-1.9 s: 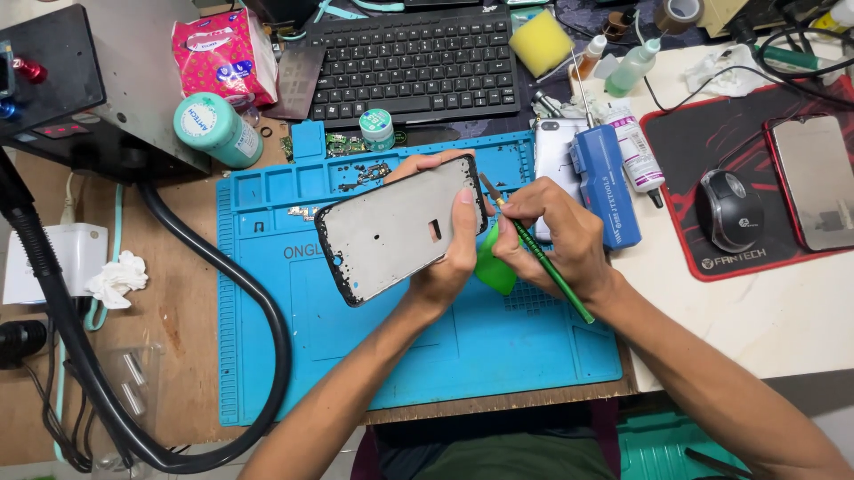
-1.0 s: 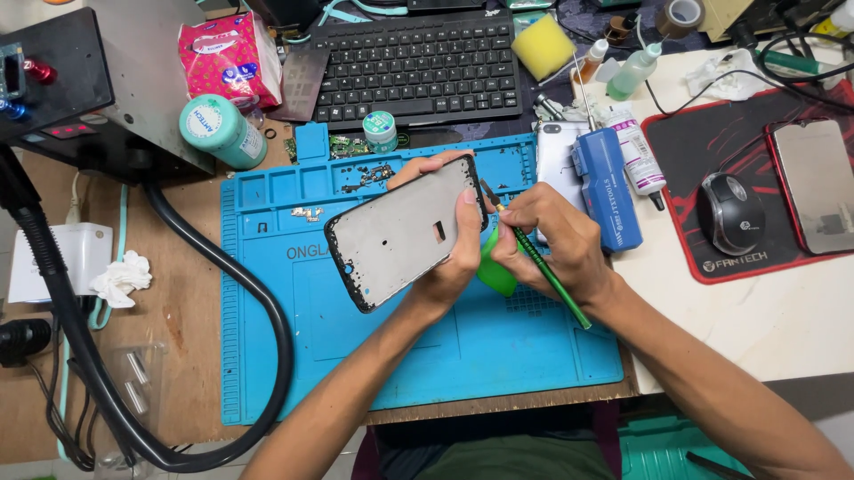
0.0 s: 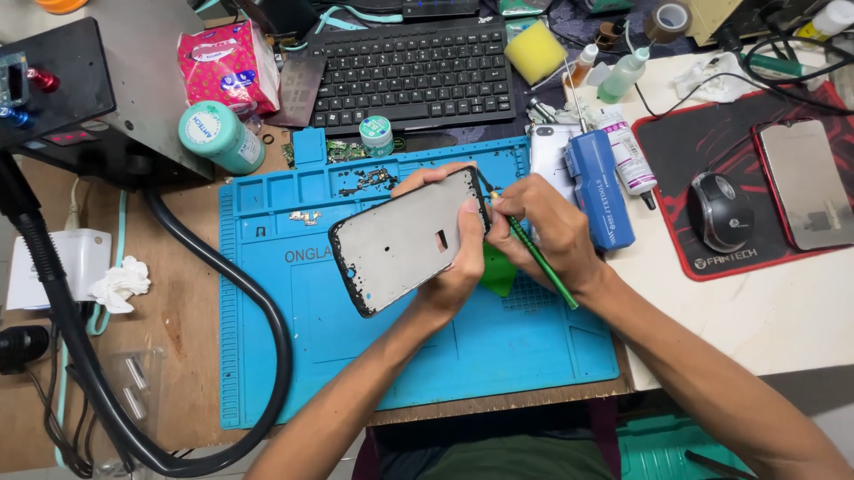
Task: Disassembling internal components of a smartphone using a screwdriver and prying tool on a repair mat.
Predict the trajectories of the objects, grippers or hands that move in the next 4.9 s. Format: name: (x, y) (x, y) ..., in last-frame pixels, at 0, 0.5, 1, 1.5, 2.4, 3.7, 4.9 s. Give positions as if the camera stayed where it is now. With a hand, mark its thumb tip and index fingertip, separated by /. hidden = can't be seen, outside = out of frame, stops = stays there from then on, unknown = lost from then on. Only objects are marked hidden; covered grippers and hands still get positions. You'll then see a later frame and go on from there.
black and silver smartphone frame: (408, 240) (402, 243) (405, 243) (410, 239) (388, 233) (391, 230) (396, 236)
green-handled blade tool: (528, 244) (528, 255) (523, 257) (524, 242) (523, 262) (524, 253) (520, 259)
left hand: (477, 195)/(449, 180) (471, 190)/(442, 176) (469, 191)/(443, 178) (475, 195)/(446, 180) (467, 189)/(430, 165) (469, 199)/(453, 174) (460, 199)/(443, 186)
right hand: (491, 207)/(495, 209) (494, 218)/(495, 220) (487, 215)/(487, 216) (492, 204)/(491, 205) (485, 228)/(490, 226) (488, 213)/(490, 215) (489, 216)/(491, 218)

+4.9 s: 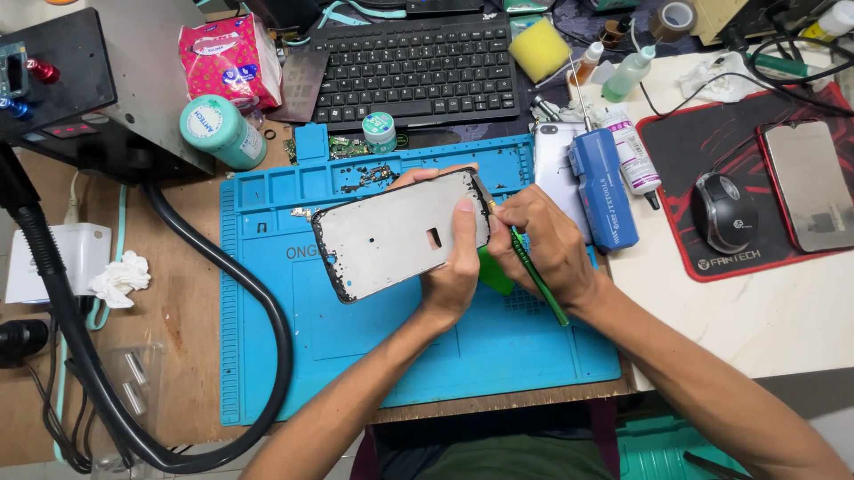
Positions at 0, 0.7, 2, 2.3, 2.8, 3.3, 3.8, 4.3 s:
black and silver smartphone frame: (400, 233) (401, 228) (411, 235) (411, 237) (389, 192) (385, 196) (385, 196) (386, 181)
green-handled blade tool: (524, 257) (513, 246) (530, 251) (530, 253) (533, 241) (550, 236) (541, 247) (546, 242)
left hand: (465, 195)/(448, 182) (460, 193)/(450, 182) (483, 197)/(460, 178) (483, 198)/(460, 179) (457, 205)/(450, 189) (440, 201)/(439, 161) (447, 204)/(447, 165) (443, 204)/(456, 161)
right hand: (494, 213)/(496, 216) (486, 208)/(493, 218) (500, 209)/(503, 212) (500, 209)/(503, 215) (493, 210)/(498, 214) (515, 205)/(520, 202) (502, 215)/(507, 216) (502, 215)/(502, 218)

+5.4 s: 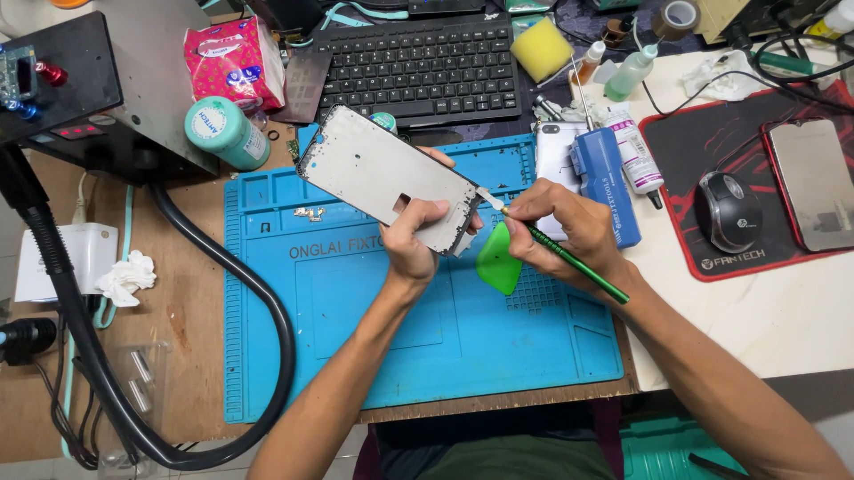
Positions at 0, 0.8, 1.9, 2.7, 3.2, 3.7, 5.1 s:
black and silver smartphone frame: (390, 180) (407, 189) (392, 193) (386, 173) (379, 173) (406, 174) (387, 183)
green-handled blade tool: (552, 245) (539, 243) (539, 243) (536, 248) (540, 251) stops
left hand: (445, 206)/(458, 162) (469, 219)/(468, 173) (459, 197)/(476, 171) (437, 203)/(469, 172) (440, 203)/(452, 162) (455, 207)/(477, 164) (464, 193)/(469, 183)
right hand: (506, 216)/(515, 217) (496, 215)/(505, 214) (501, 208)/(506, 207) (490, 218)/(494, 222) (496, 220)/(501, 219) (501, 217)/(506, 218) (501, 214)/(507, 216)

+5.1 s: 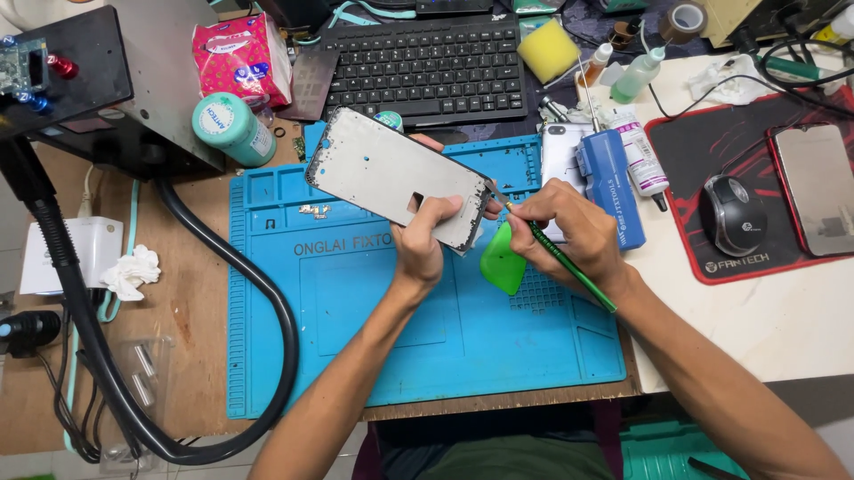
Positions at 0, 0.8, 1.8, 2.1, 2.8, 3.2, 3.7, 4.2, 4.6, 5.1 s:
black and silver smartphone frame: (396, 180) (429, 186) (425, 176) (427, 177) (476, 204) (473, 201) (478, 203) (400, 176) (436, 188) (426, 181)
green-handled blade tool: (551, 248) (552, 252) (558, 254) (559, 255) (561, 236) (559, 236) (561, 238) (555, 243) (566, 253) (581, 241)
left hand: (473, 191)/(478, 182) (486, 195)/(487, 200) (488, 197)/(489, 199) (482, 203)/(485, 196) (530, 248)/(531, 261) (526, 245)/(530, 254) (523, 237)/(520, 241) (472, 189)/(496, 195) (513, 199)/(493, 174) (505, 204)/(489, 163)
right hand: (508, 213)/(515, 215) (504, 213)/(508, 215) (509, 217)/(515, 225) (510, 216)/(516, 224) (513, 203)/(520, 203) (511, 203)/(518, 202) (514, 196)/(523, 198) (512, 209)/(515, 212) (509, 208)/(514, 208) (525, 198)/(515, 192)

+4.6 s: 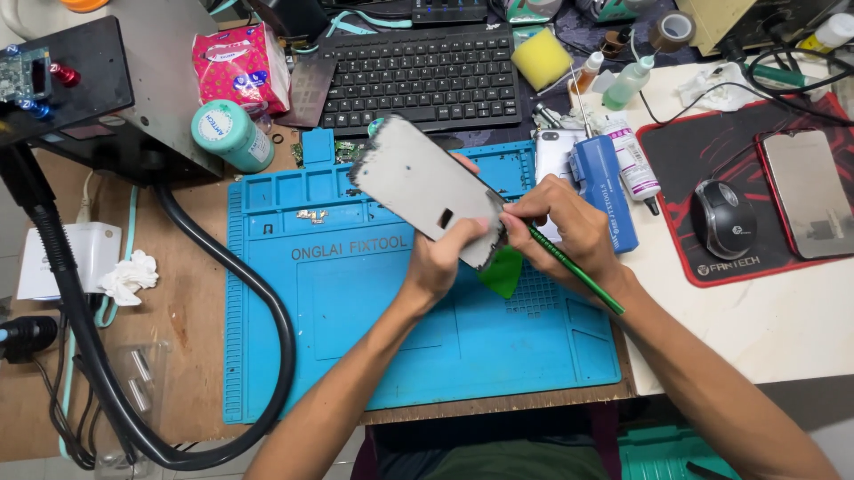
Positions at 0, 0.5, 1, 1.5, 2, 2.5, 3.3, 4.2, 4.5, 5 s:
black and silver smartphone frame: (430, 192) (420, 185) (467, 195) (410, 178) (524, 229) (469, 216) (460, 211) (463, 221) (473, 232) (472, 232)
green-handled blade tool: (558, 255) (572, 243) (568, 226) (579, 206) (615, 189) (584, 215) (558, 240) (576, 225) (584, 199) (587, 202)
left hand: (505, 202)/(486, 178) (498, 207)/(482, 167) (535, 231)/(532, 235) (470, 163)/(469, 156) (504, 192)/(509, 151) (449, 154)/(512, 168) (421, 151)/(495, 137) (425, 160)/(501, 126) (428, 152)/(536, 169) (432, 160)/(529, 198)
right hand: (502, 212)/(506, 212) (517, 201)/(507, 196) (503, 194)/(520, 175) (532, 160)/(513, 159) (576, 142)/(560, 165) (562, 166)/(543, 141) (527, 201)/(518, 192) (545, 169)/(524, 169) (530, 169)/(532, 167) (544, 157)/(533, 180)

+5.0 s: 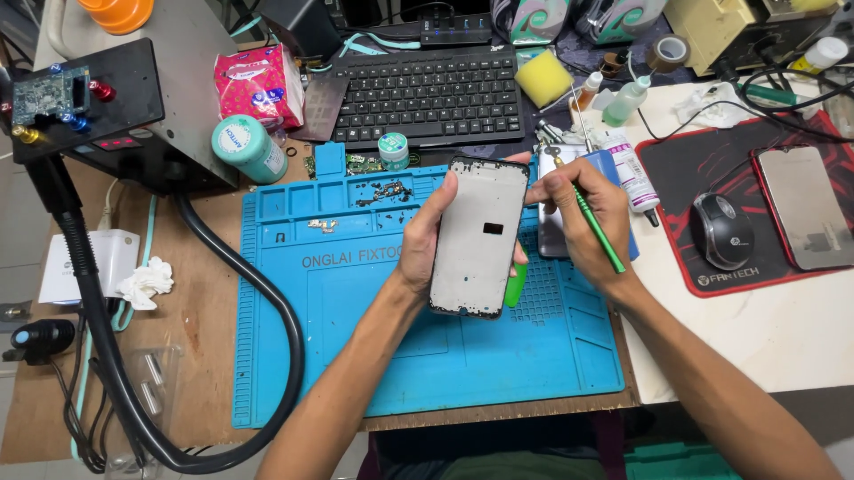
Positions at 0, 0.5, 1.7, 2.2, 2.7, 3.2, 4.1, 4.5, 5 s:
black and silver smartphone frame: (479, 237) (437, 185) (410, 190) (416, 193) (405, 195) (421, 201) (430, 204) (422, 199) (423, 201)
green-handled blade tool: (587, 212) (569, 239) (538, 258) (537, 264) (535, 269) (529, 263) (554, 258) (563, 239) (559, 261)
left hand: (442, 171)/(533, 206) (437, 163)/(457, 136) (430, 188)/(414, 138) (458, 182)/(455, 165) (451, 180)/(451, 163) (459, 189)/(462, 172) (455, 190)/(456, 159) (418, 199)/(445, 152) (421, 201)/(430, 151)
right hand: (546, 170)/(536, 191) (547, 195)/(540, 180) (510, 235)/(514, 237) (501, 239)/(505, 244) (504, 249)/(511, 254) (499, 239)/(503, 244) (528, 233)/(532, 230) (537, 210)/(541, 201) (523, 235)/(529, 230)

